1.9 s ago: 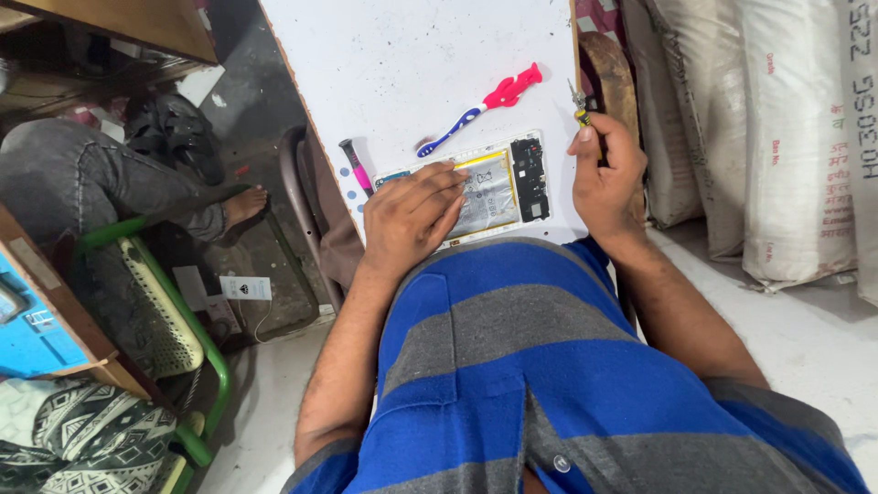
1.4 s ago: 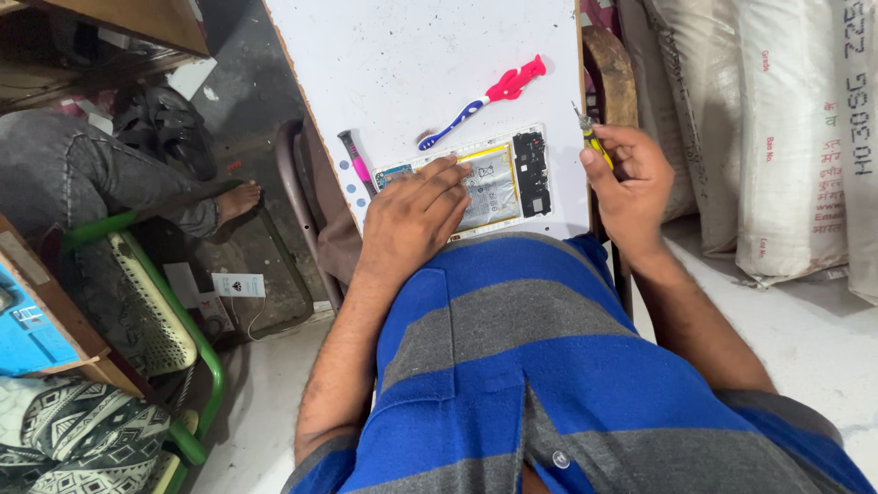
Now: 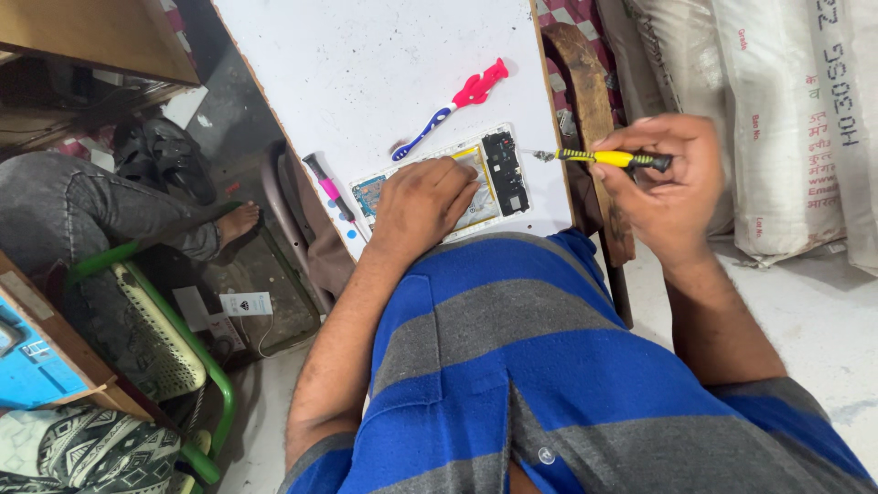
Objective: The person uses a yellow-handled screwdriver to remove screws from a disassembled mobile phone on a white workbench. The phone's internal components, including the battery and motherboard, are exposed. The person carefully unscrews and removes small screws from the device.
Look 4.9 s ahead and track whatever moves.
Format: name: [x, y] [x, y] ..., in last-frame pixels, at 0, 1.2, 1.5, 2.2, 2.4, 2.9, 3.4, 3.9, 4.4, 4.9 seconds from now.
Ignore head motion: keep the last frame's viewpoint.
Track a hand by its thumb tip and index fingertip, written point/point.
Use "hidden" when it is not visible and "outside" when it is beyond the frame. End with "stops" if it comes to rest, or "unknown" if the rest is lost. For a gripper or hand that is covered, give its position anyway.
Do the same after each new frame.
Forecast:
yellow and black screwdriver: [612, 158] [560, 151] [556, 151] [548, 159] [550, 159] [568, 153] [589, 143] [599, 145] [572, 152] [567, 152]
left hand: [476, 187]/[468, 179] [452, 201]/[457, 190] [451, 201]/[455, 190] [451, 201]/[454, 193] [451, 197]/[454, 189] [449, 192]/[446, 187] [409, 203]/[408, 204] [403, 208]/[391, 193] [450, 208]/[443, 189] [381, 201]/[377, 195]
right hand: [601, 161]/[642, 131] [551, 154]/[578, 130] [548, 154]/[573, 133] [539, 160]/[560, 140] [541, 161]/[563, 139] [562, 156]/[594, 123] [581, 151]/[628, 114] [594, 148]/[649, 109] [568, 154]/[604, 123] [562, 153]/[590, 131]

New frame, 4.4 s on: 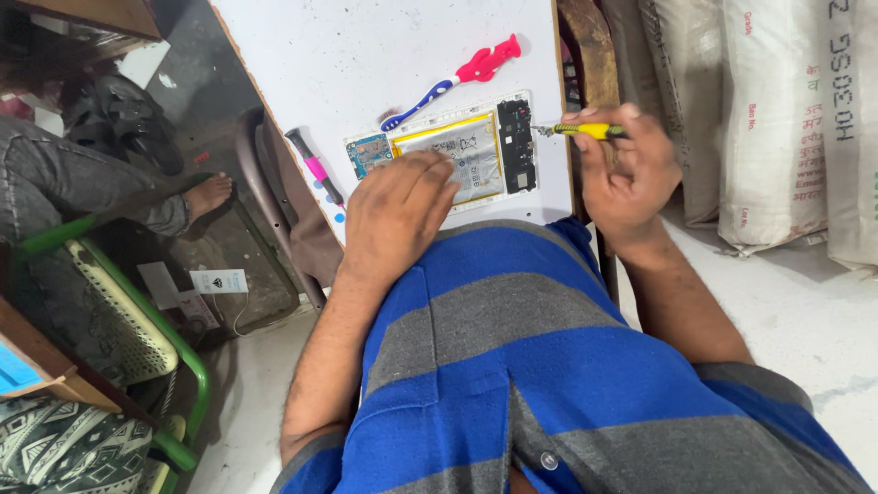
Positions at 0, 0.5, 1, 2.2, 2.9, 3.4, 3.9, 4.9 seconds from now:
yellow and black screwdriver: [591, 130] [587, 130] [581, 129] [560, 138] [565, 134] [574, 133] [580, 127] [602, 118]
left hand: [455, 187]/[449, 166] [379, 177]/[375, 170] [298, 167]/[291, 156] [296, 164]/[284, 151] [398, 162]/[391, 155] [511, 153]/[512, 130] [510, 137]/[507, 121] [521, 143]/[511, 133]
right hand: [585, 133]/[632, 99] [578, 131]/[618, 108] [566, 136]/[602, 111] [563, 143]/[571, 127] [548, 145]/[570, 125] [555, 138]/[586, 115] [570, 133]/[595, 108] [594, 125]/[650, 75]

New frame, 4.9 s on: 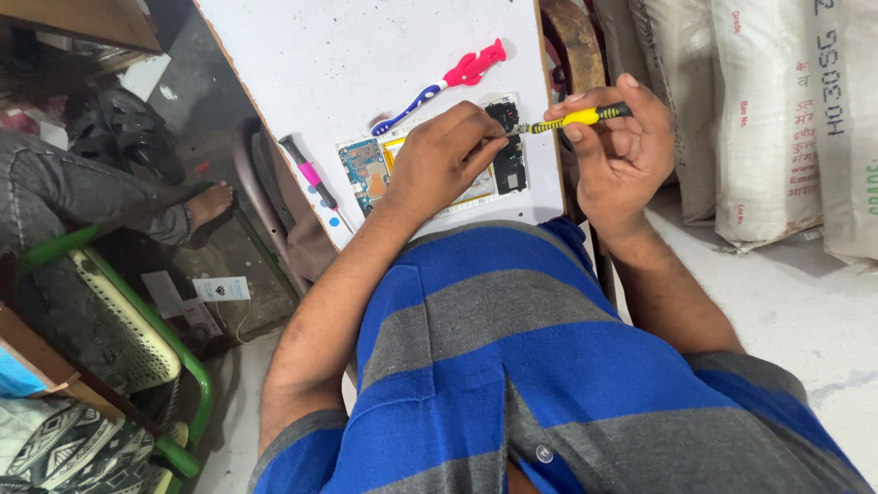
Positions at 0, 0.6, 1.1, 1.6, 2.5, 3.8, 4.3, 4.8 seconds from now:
yellow and black screwdriver: [580, 118] [612, 21] [593, 15] [603, 37] [591, 131] [592, 144] [596, 146] [595, 152]
left hand: [506, 145]/[495, 136] [386, 86]/[390, 65] [383, 82]/[381, 66] [364, 99]/[352, 72] [476, 175]/[475, 161] [478, 169]/[464, 157] [478, 170]/[467, 164] [478, 175]/[467, 172]
right hand: [573, 125]/[623, 75] [600, 25]/outside [584, 23]/outside [593, 43]/[656, 11] [584, 137]/[646, 85] [585, 148]/[650, 95] [590, 150]/[657, 100] [587, 157]/[656, 109]

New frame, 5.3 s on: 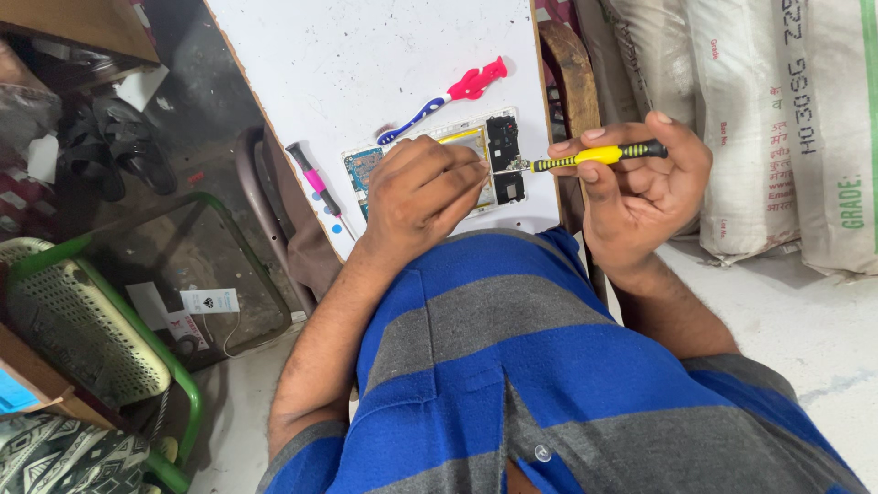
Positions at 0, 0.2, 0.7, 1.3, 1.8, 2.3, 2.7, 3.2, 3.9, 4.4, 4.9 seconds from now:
yellow and black screwdriver: [598, 156] [599, 154] [600, 150] [598, 153] [592, 161] [593, 167] [603, 144] [641, 119] [633, 107] [575, 128] [565, 124]
left hand: [486, 180]/[481, 172] [484, 182]/[481, 172] [480, 186]/[478, 175] [482, 182]/[479, 172] [481, 179]/[476, 168] [490, 198]/[481, 187] [503, 217]/[494, 200] [431, 225]/[406, 193] [310, 163]/[329, 163] [305, 163]/[325, 172] [305, 160]/[321, 172]
right hand: [592, 161]/[656, 114] [592, 158]/[656, 109] [598, 158]/[657, 110] [593, 156]/[650, 117] [584, 168]/[646, 128] [579, 168]/[627, 153] [601, 145]/[647, 116] [640, 122]/[695, 84] [630, 126]/[676, 88] [576, 132]/[602, 96] [571, 124]/[589, 79]

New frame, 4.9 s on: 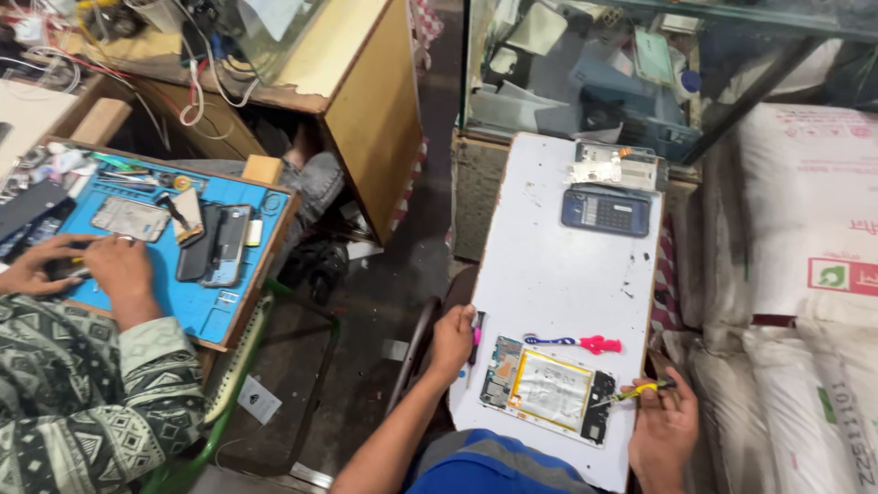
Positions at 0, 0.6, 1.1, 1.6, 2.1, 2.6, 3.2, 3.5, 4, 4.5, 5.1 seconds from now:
yellow and black screwdriver: [645, 390] [639, 387] [631, 375] [680, 409] [670, 396] [660, 388] [654, 384] [645, 379] [647, 386] [649, 382] [651, 377]
left hand: [472, 305]/[469, 319] [470, 301]/[469, 312] [464, 296]/[464, 306] [470, 297]/[472, 302] [492, 318]/[475, 294] [485, 312]/[473, 295] [487, 313]/[472, 294] [481, 308]/[464, 288] [481, 307]/[464, 288] [478, 304]/[462, 286] [464, 306]/[462, 295]
right hand: [650, 390]/[670, 372] [640, 389]/[660, 366] [628, 380]/[653, 358] [675, 411]/[718, 404] [664, 403]/[703, 394] [649, 394]/[685, 384] [642, 386]/[673, 374] [631, 380]/[662, 372] [626, 376]/[654, 371] [628, 377]/[646, 367] [634, 382]/[657, 366]

